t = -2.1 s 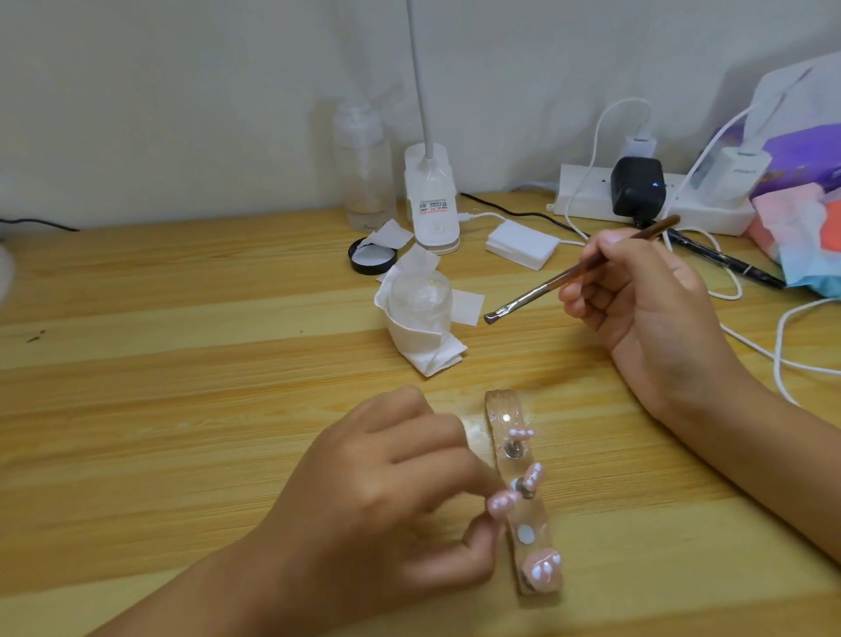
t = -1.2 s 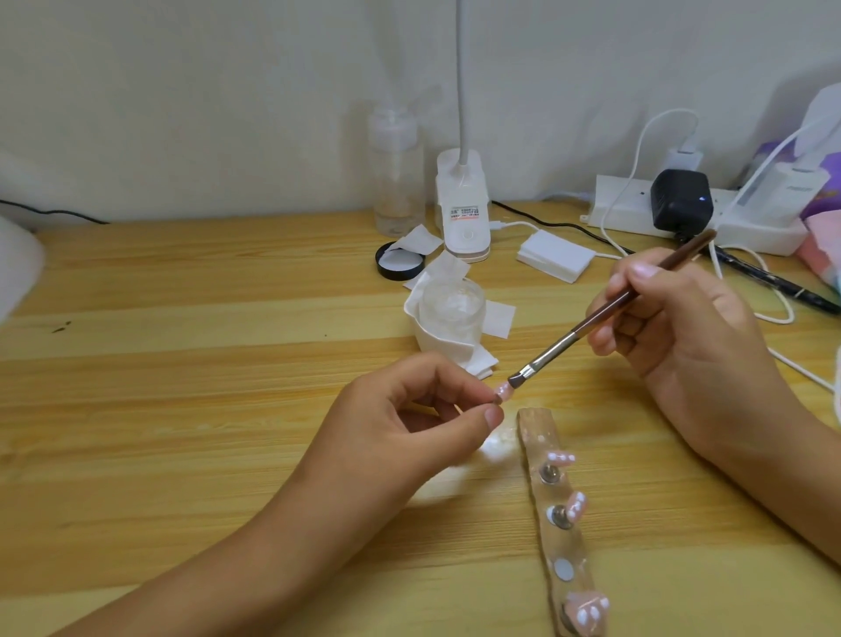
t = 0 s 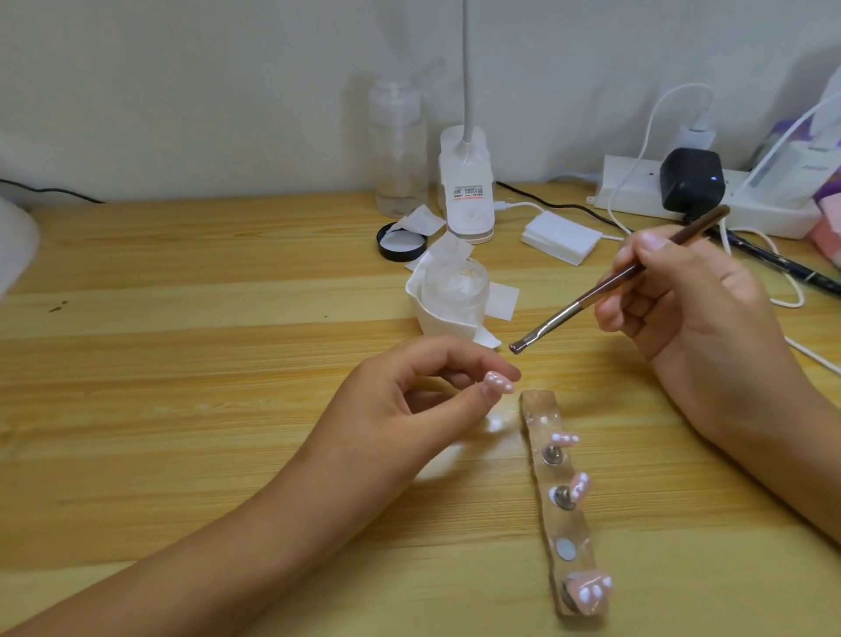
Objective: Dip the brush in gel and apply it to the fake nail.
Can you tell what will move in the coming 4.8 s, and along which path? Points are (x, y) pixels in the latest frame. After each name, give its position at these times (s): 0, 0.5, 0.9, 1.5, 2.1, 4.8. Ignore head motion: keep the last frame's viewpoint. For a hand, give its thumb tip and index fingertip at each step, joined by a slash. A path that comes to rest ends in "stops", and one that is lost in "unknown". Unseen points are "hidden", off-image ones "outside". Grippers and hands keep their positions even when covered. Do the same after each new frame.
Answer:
brown-handled nail brush: (620, 278) (618, 302) (625, 282) (617, 287) (619, 284) (647, 260)
medium pink dotted fake nail on peg: (499, 382) (500, 364) (507, 369) (514, 378) (513, 366) (596, 538)
large pink dotted fake nail on peg: (589, 590) (589, 590) (589, 590) (589, 590) (589, 590) (564, 424)
left hand: (512, 389)/(523, 380) (501, 386)/(519, 374) (503, 390)/(513, 383) (502, 392)/(515, 389) (500, 392)/(509, 388) (588, 399)/(575, 385)
right hand: (635, 237)/(622, 261) (619, 255)/(617, 282) (635, 242)/(628, 265) (629, 243)/(620, 270) (628, 247)/(617, 266) (661, 228)/(656, 245)

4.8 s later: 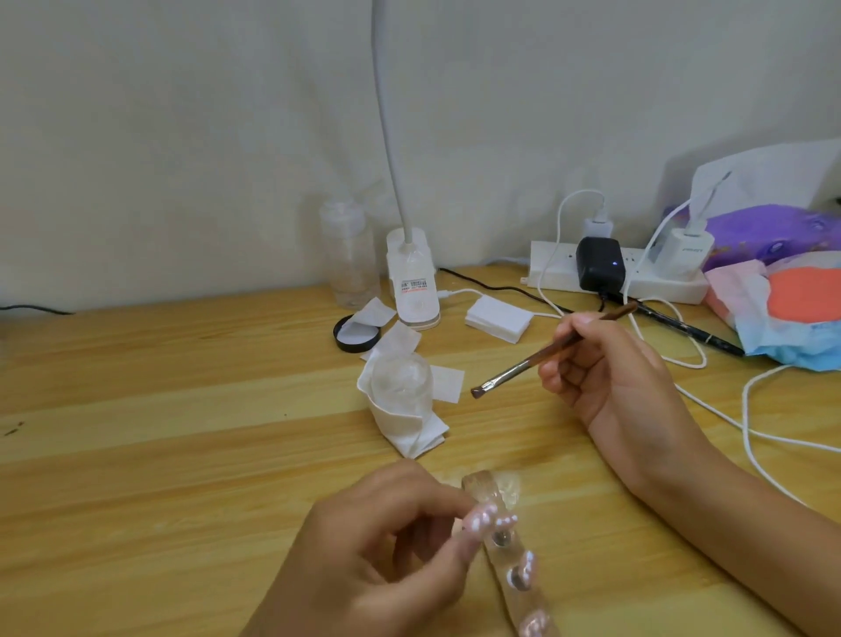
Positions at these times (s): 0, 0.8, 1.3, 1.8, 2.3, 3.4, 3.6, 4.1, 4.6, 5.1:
brown-handled nail brush: (556, 347) (532, 376) (537, 371) (543, 359) (530, 376) (539, 363) (530, 370) (541, 352) (544, 352) (529, 372)
large pink dotted fake nail on peg: (480, 519) (445, 464) (438, 454) (435, 458) (441, 459) (443, 447) (441, 452) (438, 447) (448, 449) (435, 450)
left hand: (503, 490)/(495, 476) (446, 496)/(452, 480) (450, 490)/(445, 478) (443, 476)/(443, 468) (440, 474)/(449, 470) (446, 468)/(451, 468) (442, 470)/(449, 468) (439, 459)/(452, 462) (452, 485)/(452, 459) (444, 484)/(445, 472)
right hand: (565, 318)/(558, 338) (537, 349)/(536, 365) (547, 345)/(537, 353) (548, 325)/(542, 346) (541, 338)/(530, 361) (545, 333)/(542, 341) (533, 338)/(532, 352) (552, 331)/(540, 334) (553, 321)/(546, 342) (535, 344)/(528, 358)

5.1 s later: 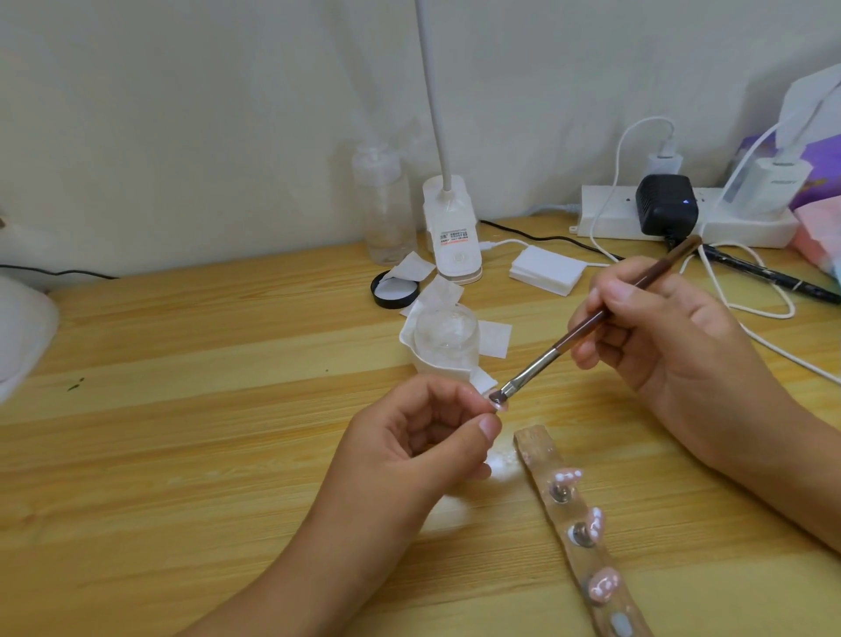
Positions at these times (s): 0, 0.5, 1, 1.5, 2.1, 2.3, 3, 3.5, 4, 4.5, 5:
brown-handled nail brush: (595, 319) (595, 319) (594, 314) (610, 286) (600, 325) (596, 327) (608, 317) (604, 316) (614, 282) (603, 310) (597, 311)
large pink dotted fake nail on peg: (495, 401) (490, 394) (483, 392) (491, 394) (515, 421) (515, 422) (512, 415) (506, 410) (490, 392) (494, 395) (499, 401)
left hand: (503, 437)/(503, 425) (498, 426)/(498, 418) (493, 426)/(497, 412) (505, 428)/(498, 410) (509, 445)/(505, 430) (515, 445)/(510, 433) (506, 437)/(512, 433) (504, 433)/(507, 428) (495, 418)/(496, 410) (496, 421)/(502, 412) (496, 427)/(504, 420)
right hand: (601, 289)/(596, 303) (606, 288)/(602, 308) (602, 279)/(602, 296) (634, 266)/(604, 271) (617, 286)/(603, 310) (596, 285)/(595, 315) (612, 282)/(605, 303) (610, 281)/(605, 303) (633, 251)/(595, 267) (604, 288)/(609, 293) (590, 290)/(594, 295)

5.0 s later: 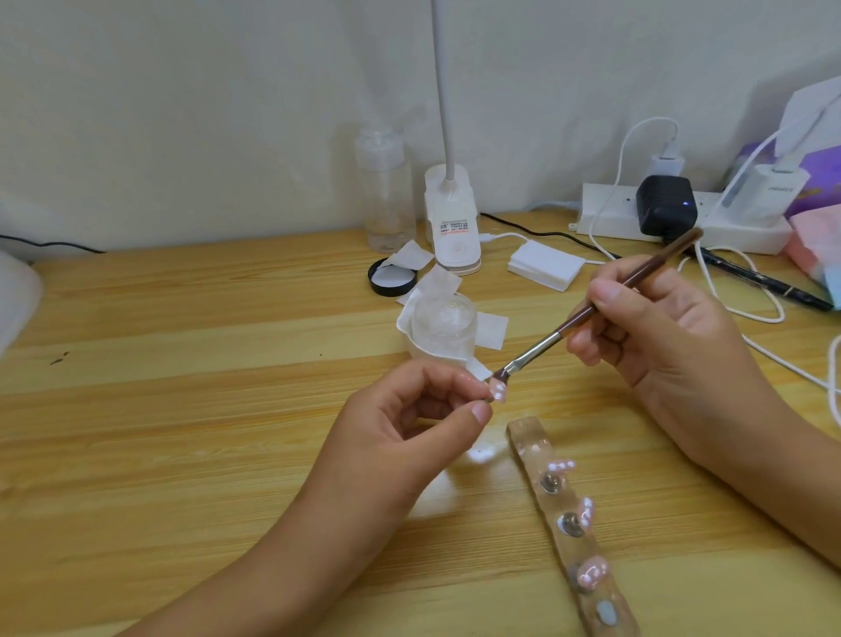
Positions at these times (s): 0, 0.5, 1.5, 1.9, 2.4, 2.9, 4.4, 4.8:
brown-handled nail brush: (598, 305) (595, 311) (592, 310) (600, 301) (607, 291) (610, 291) (623, 290) (623, 292)
large pink dotted fake nail on peg: (497, 389) (509, 406) (495, 397) (493, 393) (477, 384) outside outside (630, 615)
left hand: (493, 415)/(502, 408) (505, 437)/(502, 424) (502, 429)/(496, 422) (500, 428)/(496, 419) (509, 408)/(496, 396) outside (633, 619)/(593, 601) (596, 611)/(524, 615)
right hand: (592, 283)/(595, 288) (589, 285)/(591, 298) (592, 281)/(590, 296) (600, 273)/(597, 288) (608, 267)/(598, 275) (610, 265)/(604, 273) (622, 262)/(612, 278) (621, 260)/(609, 277)

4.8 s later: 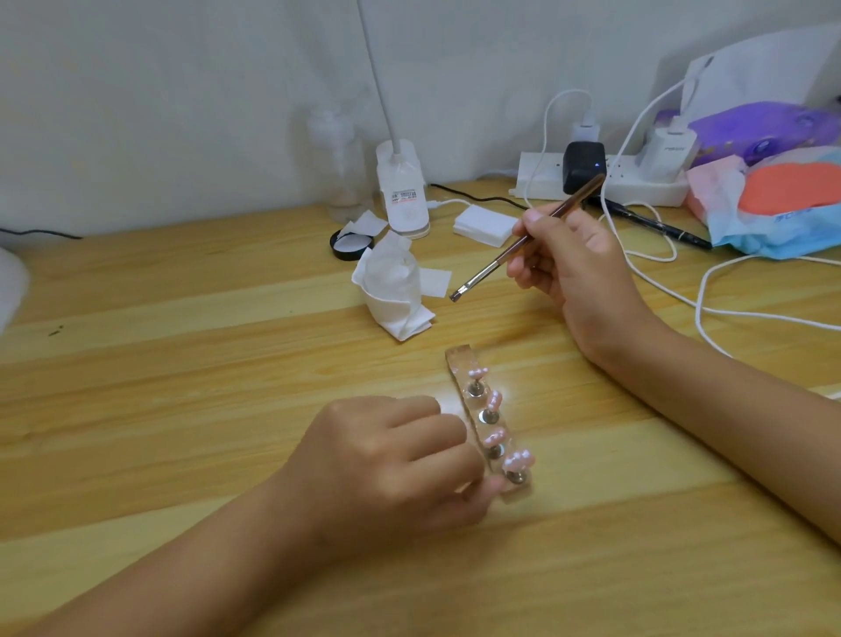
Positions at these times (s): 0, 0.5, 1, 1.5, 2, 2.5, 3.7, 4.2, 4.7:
brown-handled nail brush: (528, 236) (533, 238) (526, 234) (510, 243) (512, 241) (501, 243) (534, 225) (527, 218) (529, 218)
small pink dotted fake nail on peg: (478, 373) (478, 376) (438, 317) (442, 319) (448, 328) (447, 334) (446, 321) (482, 362) (478, 375)
left hand: (495, 462)/(447, 473) (477, 391)/(468, 382) (441, 345)/(436, 327) (441, 345)/(445, 336) (438, 346)/(439, 337) (439, 346)/(441, 339) (437, 339)/(443, 328) (480, 370)/(489, 361) (482, 397)/(478, 384)
right hand: (525, 211)/(516, 225) (535, 215)/(526, 229) (527, 204)/(517, 223) (510, 225)/(502, 231) (508, 223)/(493, 239) (491, 227)/(483, 244) (529, 225)/(514, 225) (517, 218)/(498, 212) (524, 213)/(502, 208)

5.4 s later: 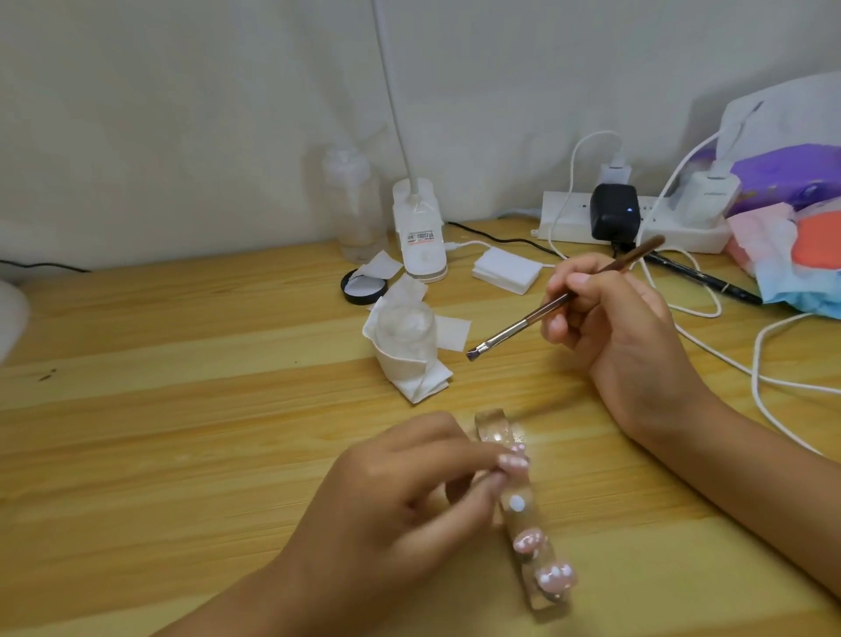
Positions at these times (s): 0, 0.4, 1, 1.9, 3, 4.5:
brown-handled nail brush: (565, 297) (560, 297) (549, 314) (531, 317) (532, 306) (543, 312)
slim pink dotted fake nail on peg: (513, 462) (458, 391) (457, 396) (456, 393) (452, 397) (443, 387)
left hand: (507, 475)/(530, 466) (455, 418)/(460, 401) (463, 422)/(457, 409) (460, 419)/(459, 406) (454, 420)/(458, 415) (455, 421)/(446, 414)
right hand: (566, 281)/(554, 289) (561, 281)/(553, 292) (545, 300)/(535, 311) (532, 295)/(527, 294) (529, 286)/(531, 288) (546, 309)/(545, 297)

